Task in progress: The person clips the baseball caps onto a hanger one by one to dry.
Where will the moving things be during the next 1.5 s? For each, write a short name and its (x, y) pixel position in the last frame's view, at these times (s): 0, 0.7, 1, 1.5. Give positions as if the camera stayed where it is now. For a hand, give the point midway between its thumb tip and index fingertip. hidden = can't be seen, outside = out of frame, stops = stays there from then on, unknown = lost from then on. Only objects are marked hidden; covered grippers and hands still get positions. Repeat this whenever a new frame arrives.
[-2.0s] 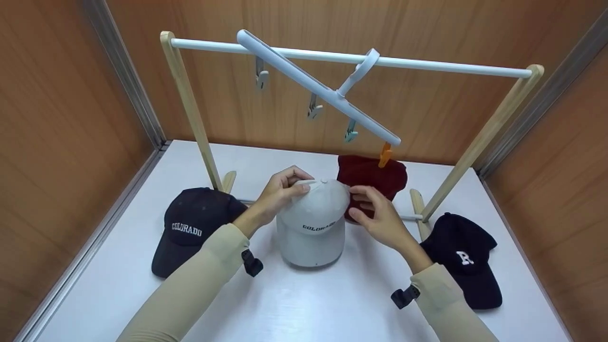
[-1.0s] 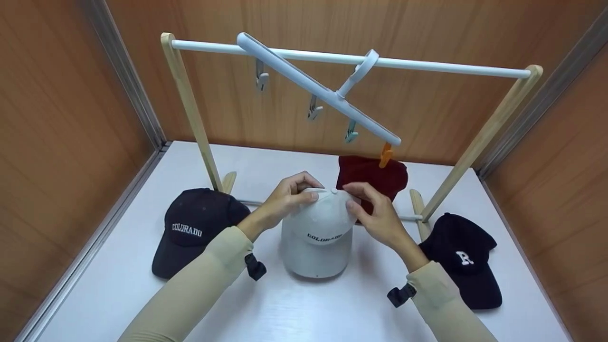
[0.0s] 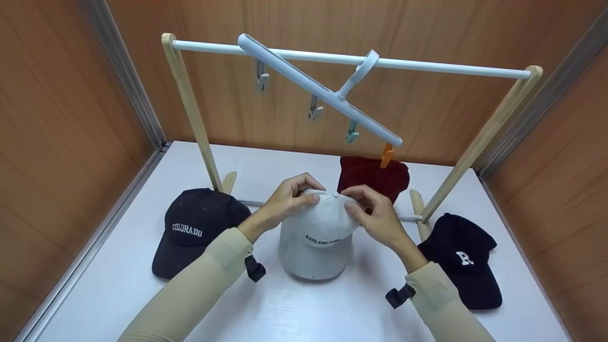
white COLORADO baseball cap: (316, 235) (319, 230) (321, 227) (320, 222)

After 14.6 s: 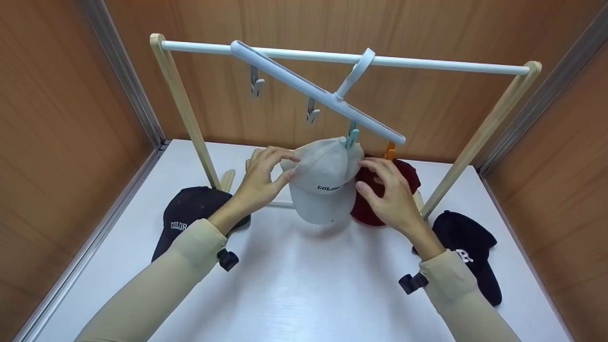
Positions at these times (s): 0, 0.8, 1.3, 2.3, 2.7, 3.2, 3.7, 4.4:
dark navy COLORADO baseball cap: (188, 215) (188, 215) (188, 215) (188, 215) (188, 215) (194, 228) stops
left hand: (293, 167) (262, 172) (238, 172) (196, 179) (193, 179) (197, 183) (196, 188) (193, 193)
right hand: (354, 174) (352, 188) (350, 196) (347, 207) (343, 212) (338, 219) (335, 223) (331, 223)

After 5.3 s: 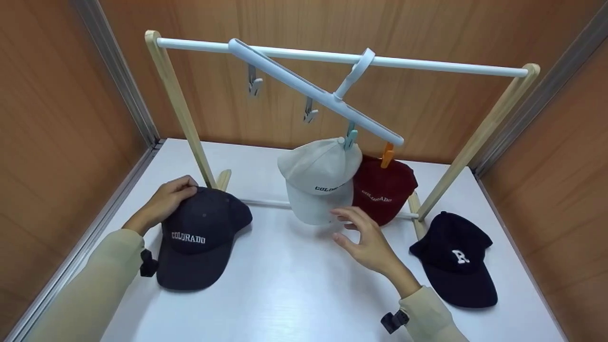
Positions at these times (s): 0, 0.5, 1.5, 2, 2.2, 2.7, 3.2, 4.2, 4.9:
dark navy COLORADO baseball cap: (199, 237) (204, 238) (213, 240) (221, 237) (225, 238) (233, 237) (246, 237) (254, 236) (261, 230)
left hand: (193, 190) (196, 189) (209, 189) (217, 191) (220, 192) (226, 193) (237, 193) (249, 190) (253, 185)
right hand: (328, 224) (325, 224) (320, 222) (314, 220) (308, 219) (298, 214) (289, 208) (280, 196) (283, 191)

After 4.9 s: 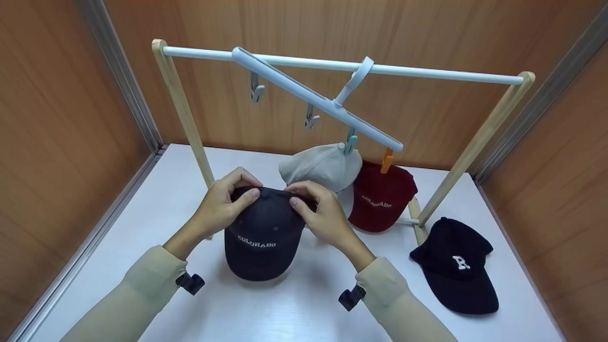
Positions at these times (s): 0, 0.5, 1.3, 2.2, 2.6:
dark navy COLORADO baseball cap: (262, 233) (267, 227) (273, 216) (281, 200) (282, 196)
left hand: (254, 189) (256, 184) (261, 169) (274, 151) (275, 146)
right hand: (284, 195) (288, 189) (295, 177) (305, 158) (312, 142)

